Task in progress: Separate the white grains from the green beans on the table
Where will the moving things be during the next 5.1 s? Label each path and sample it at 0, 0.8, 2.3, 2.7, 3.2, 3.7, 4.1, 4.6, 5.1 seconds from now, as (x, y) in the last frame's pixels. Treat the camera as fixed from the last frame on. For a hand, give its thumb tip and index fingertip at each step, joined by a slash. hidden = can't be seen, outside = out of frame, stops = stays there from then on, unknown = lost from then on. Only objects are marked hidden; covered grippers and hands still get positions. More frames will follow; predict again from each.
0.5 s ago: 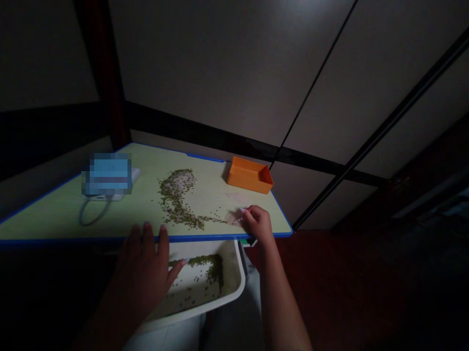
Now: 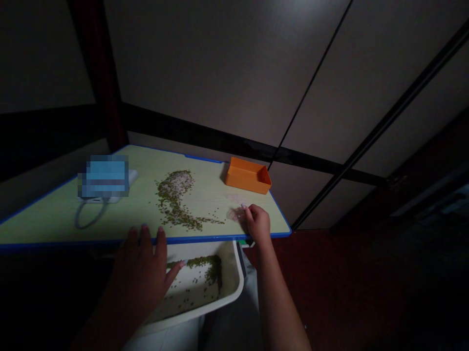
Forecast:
small clear plastic scraper: (237, 214) (229, 223) (229, 216) (226, 219) (229, 222) stops
right hand: (244, 206)/(246, 218) (236, 213)/(239, 223) (235, 207)/(239, 213) (233, 210)/(236, 216) (234, 211)/(242, 222) stops

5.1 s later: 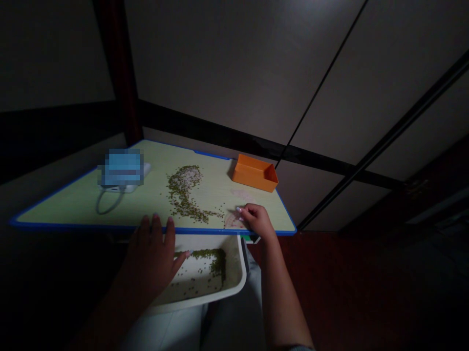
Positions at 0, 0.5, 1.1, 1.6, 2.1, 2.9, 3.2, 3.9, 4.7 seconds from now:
small clear plastic scraper: (234, 219) (234, 217) (230, 208) (237, 210) (235, 209) (225, 197) (218, 200) (228, 209) (239, 209)
right hand: (238, 208)/(245, 219) (240, 206)/(245, 218) (237, 201)/(241, 209) (244, 201)/(246, 213) (243, 201)/(245, 212) (231, 189)/(237, 194) (222, 192)/(227, 194) (229, 201)/(233, 200) (247, 201)/(247, 210)

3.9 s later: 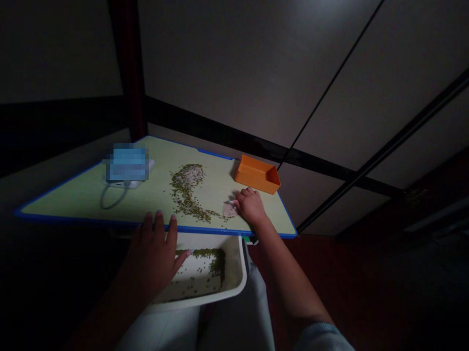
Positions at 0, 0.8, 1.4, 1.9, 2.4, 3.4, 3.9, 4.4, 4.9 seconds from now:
small clear plastic scraper: (229, 210) (240, 210) (246, 215) (242, 221) (240, 217) (240, 215) (238, 216) stops
right hand: (232, 201)/(235, 201) (249, 202)/(248, 211) (252, 208)/(251, 213) (246, 212)/(248, 218) (246, 209)/(247, 214) (247, 206)/(248, 213) (245, 208)/(246, 215) stops

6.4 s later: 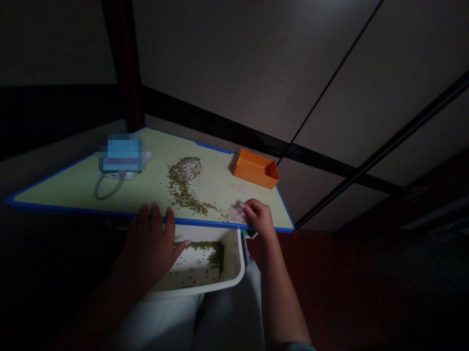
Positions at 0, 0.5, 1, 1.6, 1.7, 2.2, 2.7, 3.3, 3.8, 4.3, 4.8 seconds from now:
small clear plastic scraper: (236, 214) (237, 211) (235, 211) (233, 211) (233, 212) (233, 212) (231, 211) (234, 211) (233, 211) (230, 208) (223, 208)
right hand: (242, 206)/(243, 211) (244, 203)/(245, 209) (242, 204)/(243, 210) (241, 205)/(240, 209) (240, 205)/(240, 209) (240, 205)/(240, 209) (239, 205)/(239, 208) (243, 204)/(242, 208) (241, 204)/(241, 207) (239, 203)/(241, 205) (231, 201)/(234, 204)

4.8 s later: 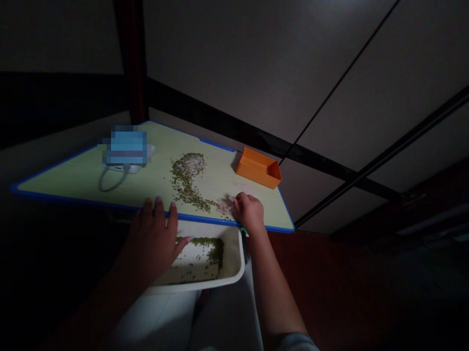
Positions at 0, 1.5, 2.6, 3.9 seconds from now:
small clear plastic scraper: (225, 206) (225, 212) (224, 212) (239, 201)
right hand: (233, 199)/(236, 202) (229, 205)/(233, 205) (230, 204)/(236, 209) (247, 196)/(249, 205)

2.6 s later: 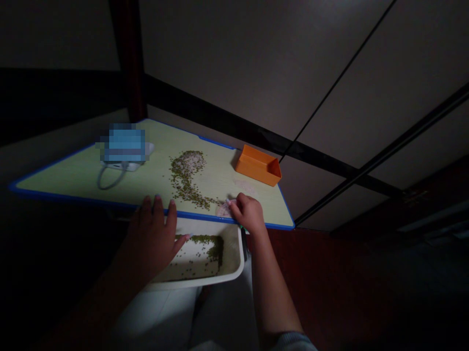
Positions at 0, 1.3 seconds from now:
small clear plastic scraper: (224, 210) (238, 199)
right hand: (229, 202)/(235, 207) (246, 193)/(249, 202)

